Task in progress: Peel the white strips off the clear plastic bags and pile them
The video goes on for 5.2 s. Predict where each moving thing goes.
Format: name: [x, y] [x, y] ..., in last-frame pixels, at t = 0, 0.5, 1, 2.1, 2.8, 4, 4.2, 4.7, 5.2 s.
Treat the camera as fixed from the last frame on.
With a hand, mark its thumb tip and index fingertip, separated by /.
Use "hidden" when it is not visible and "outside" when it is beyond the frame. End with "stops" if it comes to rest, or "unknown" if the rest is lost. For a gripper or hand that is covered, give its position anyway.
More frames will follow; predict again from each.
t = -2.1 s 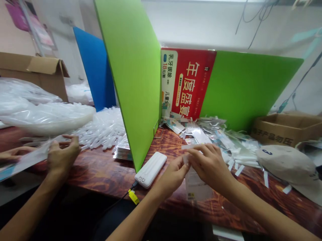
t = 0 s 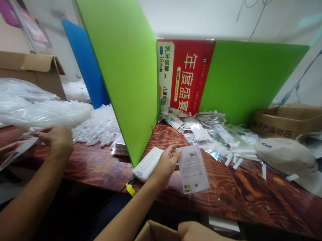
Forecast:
clear plastic bag with printed card: [193, 169] [191, 169] [189, 168] [189, 168] [191, 176] [196, 163] [202, 182] [254, 182] hidden
left hand: [185, 148]/[182, 147] [184, 150]/[183, 147] [182, 149]/[182, 147] [179, 147]/[181, 144] [177, 150]/[180, 148] [199, 169]/[188, 145] [199, 187]/[195, 156] [216, 198]/[203, 167] [217, 203]/[211, 176]

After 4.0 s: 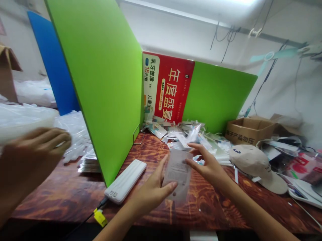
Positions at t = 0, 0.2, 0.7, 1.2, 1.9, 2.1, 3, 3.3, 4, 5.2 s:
clear plastic bag with printed card: [178, 175] [183, 196] [227, 190] hidden hidden hidden hidden hidden hidden hidden
clear plastic bag with printed card: hidden hidden hidden hidden [199, 141] [199, 139] [156, 170] [161, 168] [162, 162] [155, 160]
white peel-off strip: hidden hidden hidden hidden hidden hidden hidden [169, 183] [174, 167] [171, 170]
left hand: [180, 182]/[170, 156] [180, 201]/[177, 167] [195, 212]/[185, 179] [196, 217]/[192, 187] [178, 181]/[177, 174] [178, 183]/[178, 176] [157, 159]/[161, 159] [161, 161]/[163, 157] [159, 155]/[161, 152] [147, 152]/[155, 150]
right hand: [187, 160]/[187, 147] [182, 170]/[179, 156] [225, 165]/[218, 162] [252, 183]/[251, 180] [193, 148]/[195, 143] [194, 147]/[196, 143] [176, 184]/[156, 168] [174, 177]/[167, 161] [172, 161]/[174, 153] [165, 190]/[154, 175]

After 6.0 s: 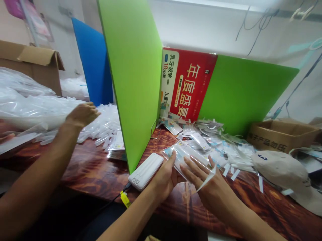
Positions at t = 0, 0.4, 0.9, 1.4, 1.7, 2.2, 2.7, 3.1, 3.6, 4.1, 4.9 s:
clear plastic bag with printed card: [188, 161] [197, 165] [195, 198] [189, 208] [190, 202] [191, 188] [193, 191] [193, 189] [200, 194] [203, 198] [207, 200]
white peel-off strip: [207, 179] [210, 161] [199, 167] [196, 163] [199, 164] [212, 225] hidden hidden hidden hidden hidden
left hand: [176, 152]/[187, 152] [170, 149]/[184, 160] [194, 173]/[199, 167] [193, 176]/[201, 172] [193, 174]/[199, 168] [185, 163]/[184, 163] [186, 165]/[183, 165] [186, 161]/[185, 157] [184, 164]/[188, 162] [183, 164]/[185, 154] [203, 212]/[198, 168]
right hand: [199, 177]/[181, 167] [211, 173]/[204, 176] [198, 175]/[192, 174] [197, 168]/[193, 171] [205, 159]/[203, 165] [231, 223]/[226, 227] unknown

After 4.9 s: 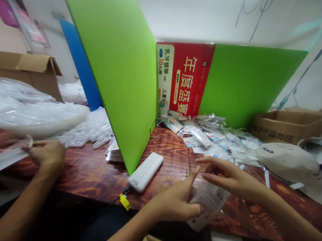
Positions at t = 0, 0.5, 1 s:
left hand: [204, 212]/[198, 166] [199, 172]/[191, 160] [204, 176]/[196, 166]

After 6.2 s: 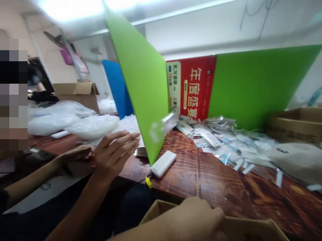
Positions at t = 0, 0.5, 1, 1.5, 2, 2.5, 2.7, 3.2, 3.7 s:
clear plastic bag with printed card: hidden hidden [208, 140] [173, 148] [182, 152] [177, 154] [179, 161] [185, 166] [192, 168]
open brown cardboard box: [216, 226] hidden hidden hidden hidden [158, 195] stops
left hand: [165, 166]/[174, 171] [163, 159]/[167, 156] [200, 175]/[198, 179] [179, 146]/[179, 145] [177, 156]/[182, 143] [178, 154]/[183, 146] [182, 160]/[187, 151] [188, 166]/[191, 153] [190, 164]/[194, 151]

